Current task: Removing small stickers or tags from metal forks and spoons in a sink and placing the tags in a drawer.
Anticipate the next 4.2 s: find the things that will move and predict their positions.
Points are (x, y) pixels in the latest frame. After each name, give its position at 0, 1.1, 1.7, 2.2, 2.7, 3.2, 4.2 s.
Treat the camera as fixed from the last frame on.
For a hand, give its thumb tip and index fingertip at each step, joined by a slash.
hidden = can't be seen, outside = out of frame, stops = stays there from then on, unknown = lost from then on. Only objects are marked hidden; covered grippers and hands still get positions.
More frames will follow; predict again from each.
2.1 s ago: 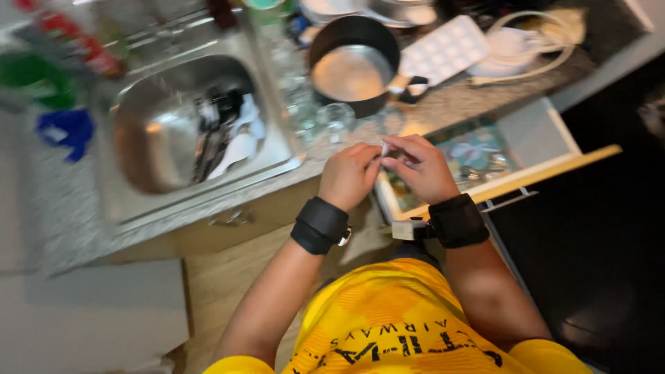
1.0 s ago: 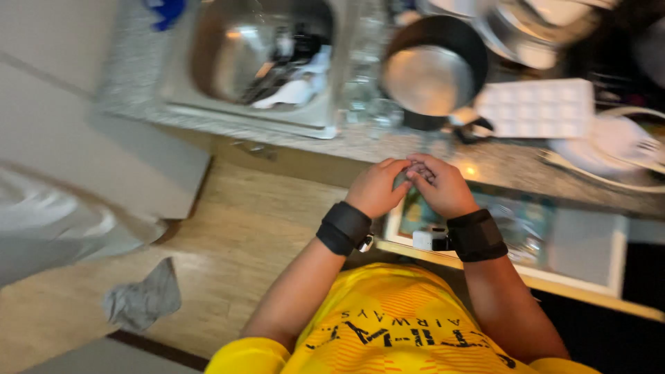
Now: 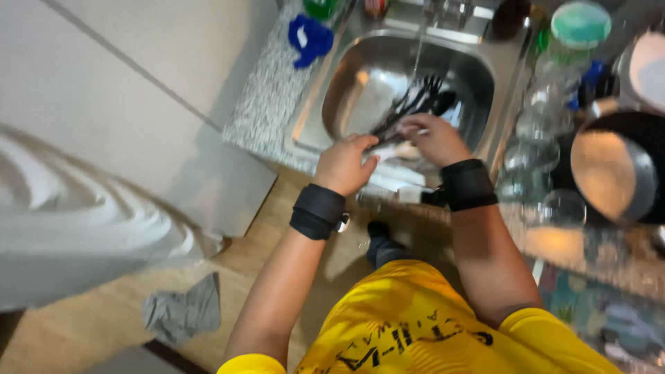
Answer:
white plastic fork: hidden (397, 71) (423, 67) (431, 86) (404, 62) (410, 70) (409, 99)
left hand: (379, 155)/(376, 140) (388, 83)/(389, 65) (389, 75)/(392, 62) (412, 73)/(415, 58) (404, 52)/(404, 47) (411, 57)/(401, 56) (406, 92)/(409, 86)
right hand: (411, 133)/(403, 123) (408, 83)/(408, 64) (443, 82)/(449, 61) (444, 99)/(451, 82) (406, 87)/(408, 65) (407, 87)/(409, 67) (406, 120)/(408, 93)

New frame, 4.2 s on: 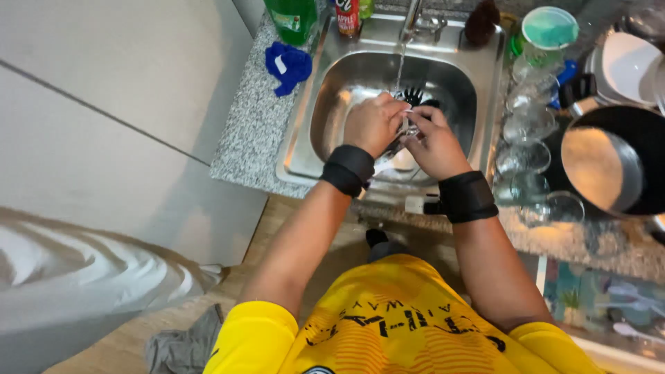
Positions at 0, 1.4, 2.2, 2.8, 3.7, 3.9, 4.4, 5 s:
white plastic fork: (406, 121) outside outside hidden hidden hidden hidden hidden
left hand: (404, 115)/(406, 108) outside outside outside (377, 359)/(372, 346) (348, 358)/(340, 341) (348, 270)/(343, 253) (370, 151)/(370, 141)
right hand: (406, 141)/(405, 114) outside outside outside (386, 353)/(377, 339) (354, 351)/(346, 334) (353, 253)/(350, 248) (402, 155)/(401, 148)

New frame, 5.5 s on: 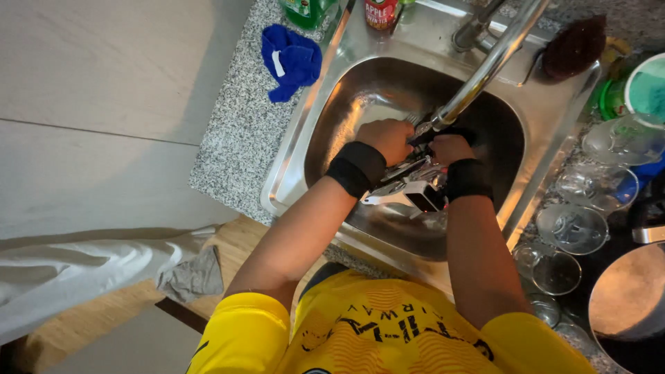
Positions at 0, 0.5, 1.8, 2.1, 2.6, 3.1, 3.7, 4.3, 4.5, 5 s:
white plastic fork: hidden hidden hidden (416, 127) (469, 123) (461, 114) (431, 114) (445, 103) (482, 107) (433, 129)
left hand: (411, 151)/(409, 137) (411, 155)/(409, 137) (392, 150)/(387, 134) (402, 145)/(402, 124) (424, 131)/(425, 126) (446, 113)/(440, 109) (431, 113)/(427, 116) (419, 120)/(420, 106) (426, 119)/(432, 111) (439, 119)/(438, 113)
right hand: (434, 160)/(435, 152) (437, 139)/(439, 130) (387, 158)/(393, 137) (413, 151)/(421, 125) (476, 153)/(483, 128) (454, 146)/(468, 126) (426, 141)/(429, 121) (439, 140)/(448, 114) (473, 138)/(486, 110) (437, 147)/(443, 128)

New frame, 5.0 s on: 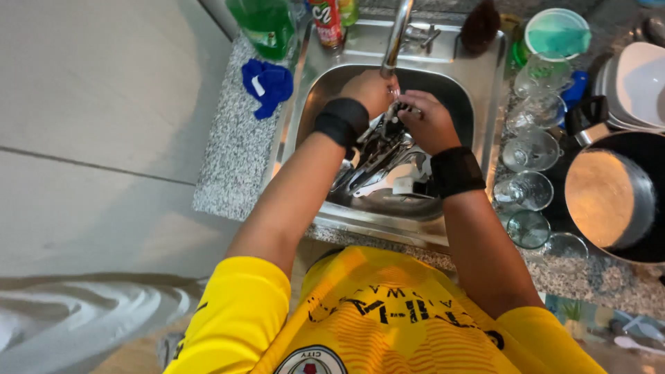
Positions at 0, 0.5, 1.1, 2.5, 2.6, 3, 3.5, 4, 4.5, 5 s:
white plastic fork: (395, 102) (380, 118) (383, 121) (460, 212) (489, 231) (664, 357) outside hidden hidden hidden
left hand: (397, 93)/(396, 90) (382, 101)/(383, 101) (385, 100)/(385, 100) (468, 204)/(465, 203) (494, 221)/(494, 217) outside outside outside (497, 331)/(498, 318) (403, 275)/(406, 263)
right hand: (402, 115)/(402, 99) (387, 120)/(384, 114) (389, 120)/(388, 116) (460, 238)/(460, 219) (486, 253)/(488, 235) outside/(657, 356) outside outside (499, 324)/(490, 307) (410, 276)/(402, 261)

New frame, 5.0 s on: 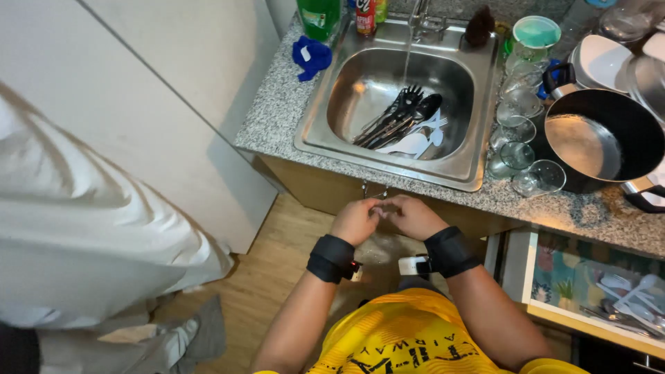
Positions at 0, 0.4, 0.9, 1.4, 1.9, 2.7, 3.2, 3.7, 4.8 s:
left hand: (379, 213)/(383, 205) (381, 141)/(384, 136) (378, 96)/(379, 92) (379, 99)/(379, 96) (383, 105)/(383, 99) (384, 54)/(387, 50) (388, 50)/(392, 44) (389, 63)/(388, 55) (390, 48)/(386, 47)
right hand: (386, 217)/(380, 205) (392, 149)/(389, 141) (402, 127)/(403, 120) (394, 121)/(395, 124) (420, 111)/(424, 116) (382, 71)/(385, 47) (391, 67)/(394, 47) (395, 69)/(400, 47) (395, 82)/(402, 68)

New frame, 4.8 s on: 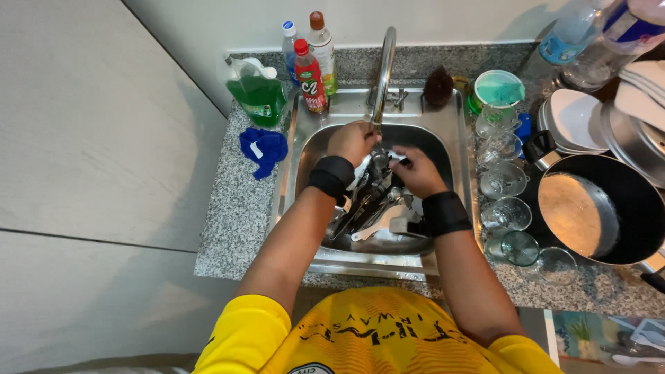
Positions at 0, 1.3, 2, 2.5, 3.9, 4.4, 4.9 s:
metal spoon: (378, 152) (362, 141) (354, 169) (354, 168) (351, 171) (344, 189) (349, 199)
left hand: (380, 137)/(375, 135) (363, 134)/(364, 128) (352, 146)/(351, 143) (355, 145)/(353, 141) (351, 152)/(350, 149) (343, 173)/(343, 168) (347, 192)/(350, 187)
right hand: (390, 165)/(393, 149) (371, 151)/(364, 136) (359, 165)/(354, 150) (356, 166)/(354, 149) (354, 171)/(352, 157) (349, 185)/(344, 176) (354, 206)/(351, 193)

